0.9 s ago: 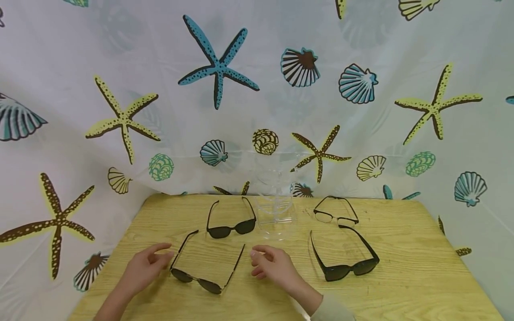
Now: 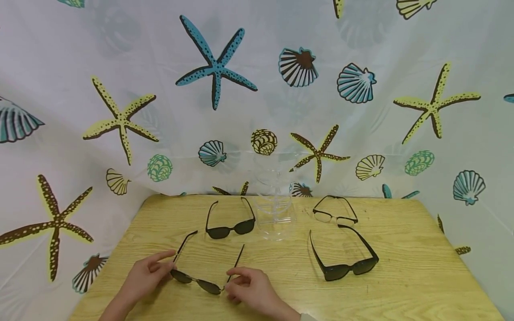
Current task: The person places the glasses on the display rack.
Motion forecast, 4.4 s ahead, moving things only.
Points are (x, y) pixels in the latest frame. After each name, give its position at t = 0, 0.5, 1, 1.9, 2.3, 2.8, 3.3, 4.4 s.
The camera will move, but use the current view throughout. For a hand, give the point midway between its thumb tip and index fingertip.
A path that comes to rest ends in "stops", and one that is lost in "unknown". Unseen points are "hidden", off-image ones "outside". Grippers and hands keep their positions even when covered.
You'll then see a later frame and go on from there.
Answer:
thin metal-framed aviator sunglasses: (195, 280) (196, 280) (206, 280) (241, 261) (255, 252) (267, 241) (273, 230) (279, 218)
left hand: (170, 247) (170, 250) (174, 250) (206, 236) (219, 229) (229, 221) (235, 214) (241, 207)
right hand: (216, 267) (215, 265) (224, 258) (254, 239) (267, 231) (276, 222) (281, 212) (284, 202)

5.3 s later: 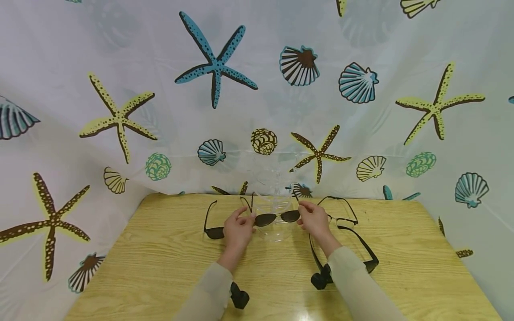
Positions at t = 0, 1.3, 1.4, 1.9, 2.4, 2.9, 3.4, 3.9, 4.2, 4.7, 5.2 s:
thick-framed black sunglasses: (365, 264) (365, 264) (365, 264) (365, 264) (365, 264) (365, 264) (365, 264) (365, 264) (365, 264) (343, 265) (344, 264)
left hand: (238, 204) (239, 202) (239, 202) (239, 202) (240, 204) (237, 204) (248, 219) (281, 235) (296, 243) (303, 250) (305, 253)
right hand: (282, 199) (280, 200) (280, 200) (279, 200) (279, 200) (283, 199) (300, 207) (334, 217) (345, 225) (343, 235) (344, 240)

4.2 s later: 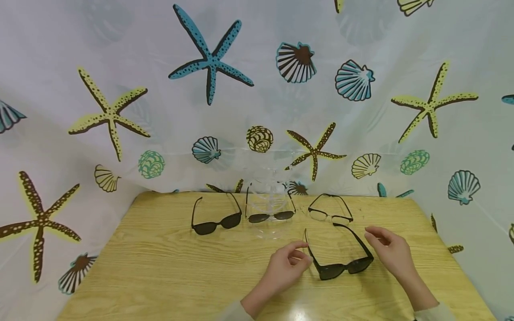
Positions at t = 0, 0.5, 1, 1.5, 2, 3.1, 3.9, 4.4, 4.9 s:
thick-framed black sunglasses: (345, 267) (343, 267) (344, 266) (343, 264) (339, 264) (307, 247) (290, 237) (283, 225) (278, 218)
left hand: (292, 241) (299, 248) (301, 251) (300, 249) (297, 247) (269, 230) (251, 220) (242, 209) (238, 202)
right hand: (340, 223) (338, 233) (340, 237) (340, 237) (336, 237) (313, 221) (296, 211) (286, 202) (281, 198)

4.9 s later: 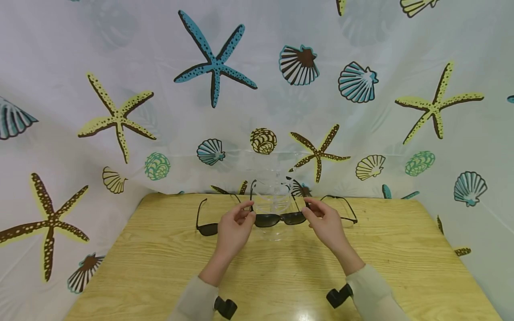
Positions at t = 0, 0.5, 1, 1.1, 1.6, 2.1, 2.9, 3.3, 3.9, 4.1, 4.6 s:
thick-framed black sunglasses: (280, 218) (278, 212) (277, 209) (277, 208) (276, 206) stops
left hand: (242, 203) (240, 197) (240, 193) (240, 193) (239, 192) (239, 190) (239, 188) (239, 188) (240, 188) (239, 188) (233, 191)
right hand: (285, 199) (281, 194) (281, 191) (281, 191) (280, 190) (280, 188) (279, 186) (280, 186) (279, 186) (280, 186) (286, 187)

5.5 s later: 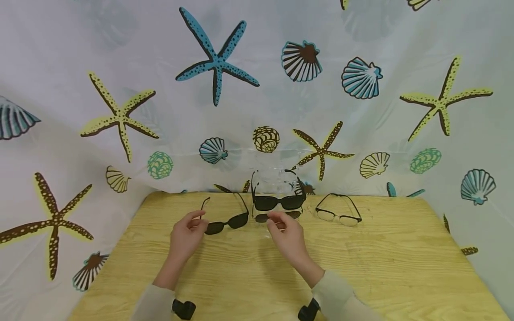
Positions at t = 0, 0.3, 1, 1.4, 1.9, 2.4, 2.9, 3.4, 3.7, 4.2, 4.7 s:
black sunglasses with slim arms: (226, 223) (226, 223) (223, 223) (223, 224) (225, 220) (219, 225) (219, 236) (221, 241) (219, 243) (222, 243) (230, 240)
left hand: (198, 209) (193, 212) (189, 214) (189, 213) (193, 211) (189, 215) (189, 217) (189, 219) (187, 220) (188, 214) (196, 211)
right hand: (253, 211) (242, 217) (229, 215) (229, 212) (229, 210) (226, 213) (227, 213) (228, 212) (227, 212) (232, 208) (242, 206)

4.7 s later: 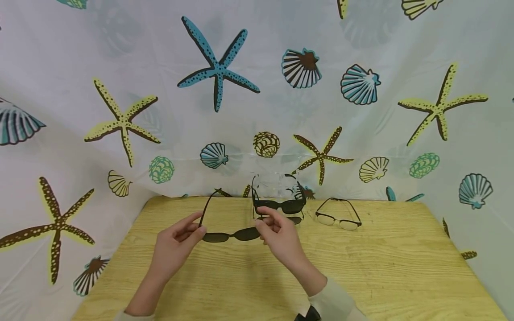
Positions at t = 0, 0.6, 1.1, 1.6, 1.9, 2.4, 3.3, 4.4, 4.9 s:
black sunglasses with slim arms: (231, 235) (252, 236) (266, 232) (277, 221) (279, 218) (280, 209) (279, 199) (280, 193) (280, 192)
left hand: (197, 214) (217, 212) (230, 209) (240, 202) (244, 199) (244, 192) (244, 183) (246, 177) (247, 177)
right hand: (243, 209) (264, 212) (278, 209) (285, 200) (286, 198) (286, 190) (284, 180) (285, 176) (285, 176)

